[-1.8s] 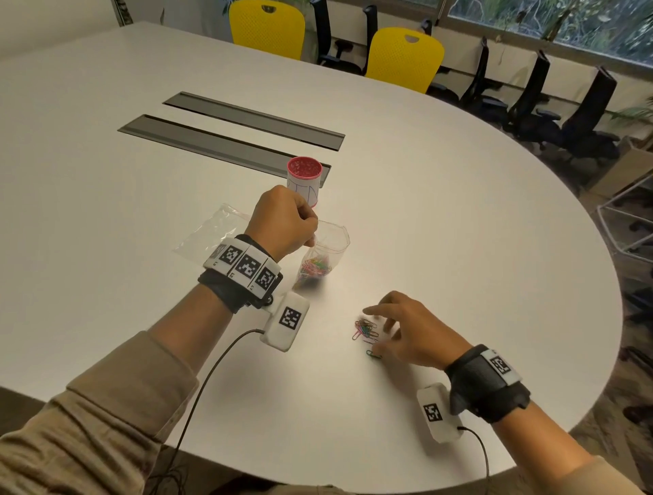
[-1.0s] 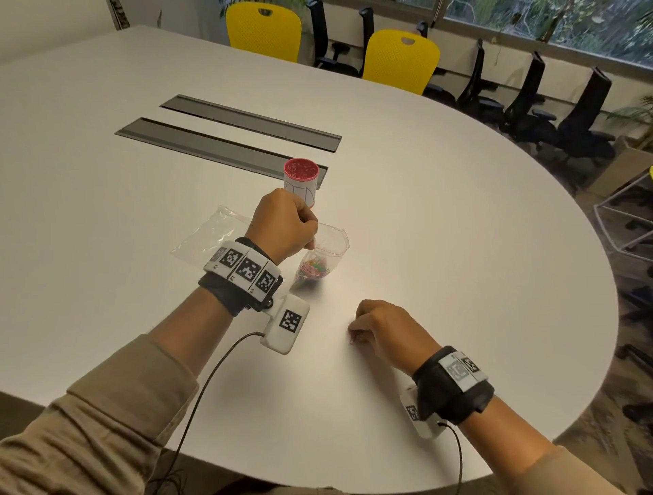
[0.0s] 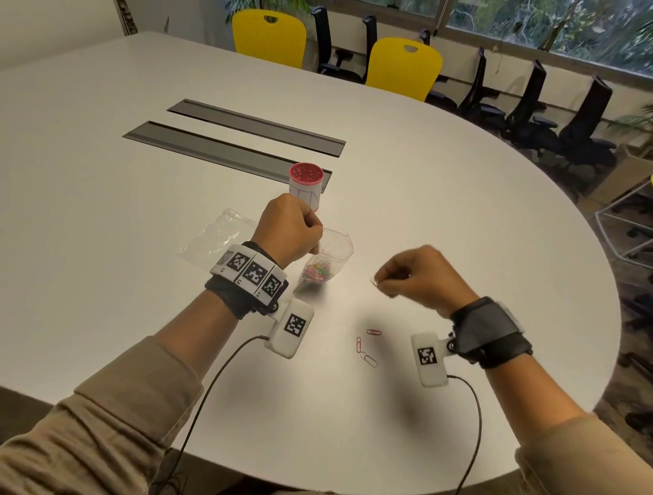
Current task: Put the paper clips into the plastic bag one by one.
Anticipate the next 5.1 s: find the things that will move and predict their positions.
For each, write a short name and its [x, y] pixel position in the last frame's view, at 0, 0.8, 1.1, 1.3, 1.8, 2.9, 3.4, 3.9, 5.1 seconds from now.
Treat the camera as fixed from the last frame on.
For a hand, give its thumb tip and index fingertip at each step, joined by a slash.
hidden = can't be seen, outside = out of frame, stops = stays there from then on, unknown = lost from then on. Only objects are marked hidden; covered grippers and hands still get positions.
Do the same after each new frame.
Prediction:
small bunch of colored paper clips: [374, 282] [333, 231] hidden hidden hidden hidden hidden hidden hidden
red paper clip: [359, 344] [359, 344] [359, 344] [359, 344] [359, 344] hidden hidden hidden [334, 234]
right hand: [386, 291]/[382, 288] [345, 232]/[335, 226] [371, 259]/[363, 256] [375, 325]/[374, 311] [378, 345]/[372, 351] [379, 362]/[371, 351] [384, 362]/[370, 358] [376, 278]/[371, 281] [344, 239]/[336, 234]

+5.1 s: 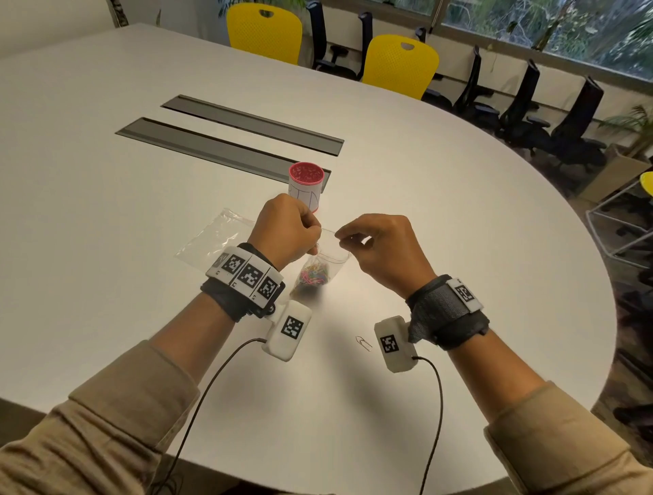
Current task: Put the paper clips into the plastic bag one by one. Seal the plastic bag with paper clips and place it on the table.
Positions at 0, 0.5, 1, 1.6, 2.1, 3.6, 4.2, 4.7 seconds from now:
clear plastic bag with colored paper clips: [323, 259] [323, 261] [323, 262] [325, 265] [327, 267] [337, 263] [337, 264] [357, 266]
dark paper clip: [363, 343] [364, 343] [380, 405] outside [410, 306] hidden hidden hidden
left hand: [315, 228]/[316, 231] [314, 229]/[314, 232] [312, 231]/[314, 236] [315, 235]/[317, 239] [319, 237]/[321, 241] [319, 238]/[326, 237] [323, 232]/[325, 234] [343, 259]/[338, 233]
right hand: [348, 241]/[340, 236] [367, 356]/[365, 339] [395, 476]/[386, 402] [440, 474]/[430, 449] [411, 315]/[404, 307] [368, 240]/[360, 246] [355, 253]/[361, 247] [367, 245]/[369, 242]

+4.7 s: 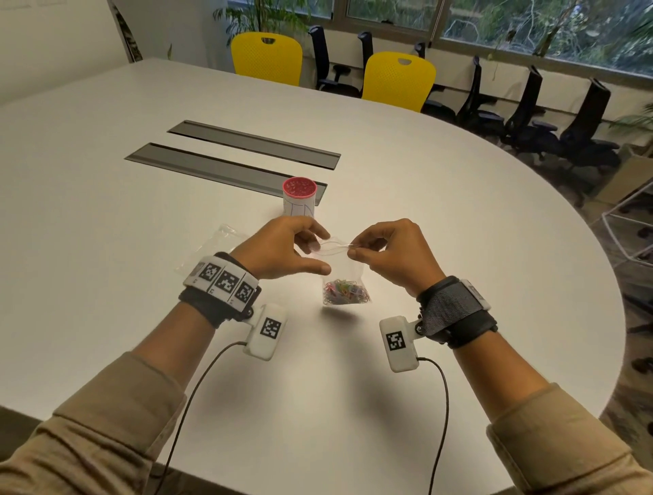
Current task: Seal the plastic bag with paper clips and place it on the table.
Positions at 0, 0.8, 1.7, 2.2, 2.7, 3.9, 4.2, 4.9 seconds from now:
clear plastic bag with colored paper clips: [343, 275] [343, 250] [342, 243] [332, 246] [336, 242] [325, 245] [311, 240] [318, 241]
left hand: [328, 268]/[324, 243] [327, 222]/[323, 221] [334, 205]/[329, 202] [335, 204]/[328, 199] [319, 202]/[312, 193] [321, 205]/[316, 198] [314, 198]/[310, 195] [314, 201]/[308, 194]
right hand: [352, 253]/[354, 250] [371, 225]/[376, 227] [361, 209]/[365, 213] [350, 212]/[357, 210] [350, 204]/[356, 208] [338, 207]/[343, 208] [342, 209]/[350, 208] [354, 213]/[363, 211]

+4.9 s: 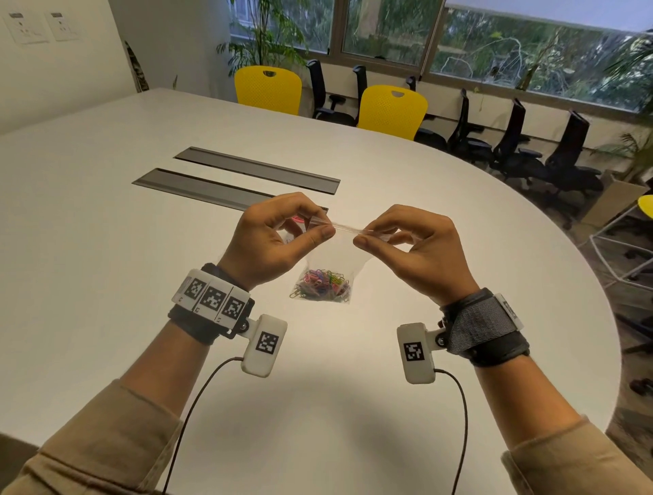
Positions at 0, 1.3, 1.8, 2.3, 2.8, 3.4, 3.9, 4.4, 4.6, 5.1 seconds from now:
clear plastic bag with colored paper clips: [329, 265] [324, 267] [327, 267] [331, 267] [334, 270] [326, 268] [323, 263] [321, 265] [321, 263] [349, 271]
left hand: [325, 229]/[319, 222] [321, 232]/[316, 224] [326, 230]/[322, 222] [329, 229]/[324, 222] [332, 237]/[332, 228] [321, 233]/[318, 227] [313, 229]/[311, 223] [297, 225]/[303, 220] [295, 225]/[300, 219] [338, 271]/[339, 252]
right hand: [363, 240]/[370, 237] [359, 247]/[367, 245] [354, 237]/[361, 233] [354, 235]/[360, 233] [350, 239]/[356, 237] [359, 245]/[370, 244] [362, 242]/[365, 242] [357, 237]/[361, 241] [356, 237]/[360, 242] [365, 233]/[366, 239]

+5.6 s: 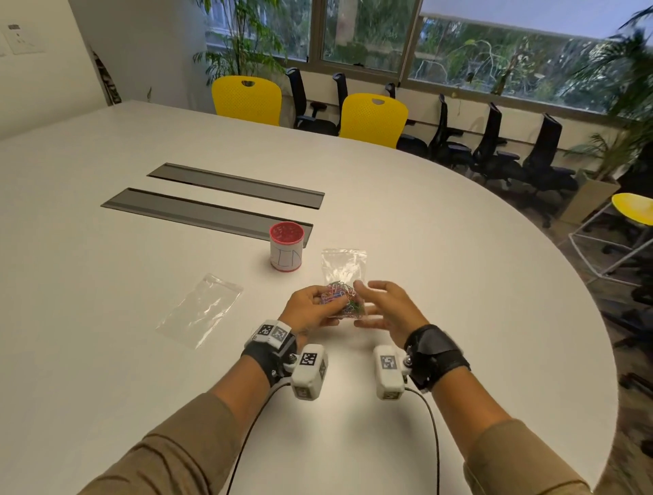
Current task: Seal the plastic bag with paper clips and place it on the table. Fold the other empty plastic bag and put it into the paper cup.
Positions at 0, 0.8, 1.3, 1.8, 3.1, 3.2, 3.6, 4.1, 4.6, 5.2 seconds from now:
clear plastic bag with colored paper clips: [344, 283] [359, 280] stops
empty clear plastic bag: [201, 310] [201, 310] [201, 310] [201, 310] [212, 302] [214, 305] [235, 308] [270, 300] [306, 298] [311, 313]
left hand: [345, 301]/[337, 294] [352, 293]/[341, 275] [333, 291]/[326, 272] [192, 308]/[170, 284] [205, 300]/[191, 278] [211, 297]/[194, 275] [222, 303]/[221, 277] [251, 286]/[251, 284] [294, 300]/[286, 282] [303, 308]/[304, 301]
right hand: [353, 285]/[365, 286] [366, 287]/[381, 284] [363, 283]/[374, 277] [248, 320]/[263, 301] [222, 313]/[234, 305] [229, 306]/[238, 300] [255, 307]/[258, 289] [286, 297]/[293, 294] [316, 306]/[325, 290] [319, 303]/[327, 283]

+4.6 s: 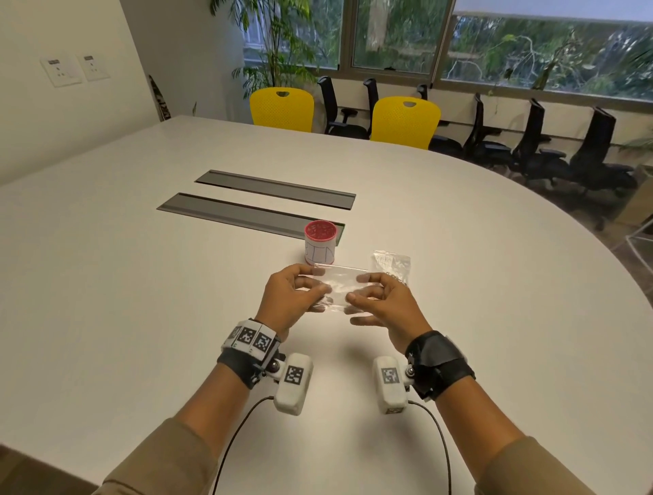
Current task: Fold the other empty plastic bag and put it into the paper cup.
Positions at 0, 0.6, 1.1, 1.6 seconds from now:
empty clear plastic bag: [340, 289] [345, 303] [343, 297] [342, 296]
left hand: [329, 290]/[321, 274] [337, 298]/[337, 292] [330, 298]/[330, 286] [312, 297]/[329, 291]
right hand: [349, 296]/[358, 282] [352, 294]/[360, 276] [355, 300]/[356, 292] [362, 293]/[355, 293]

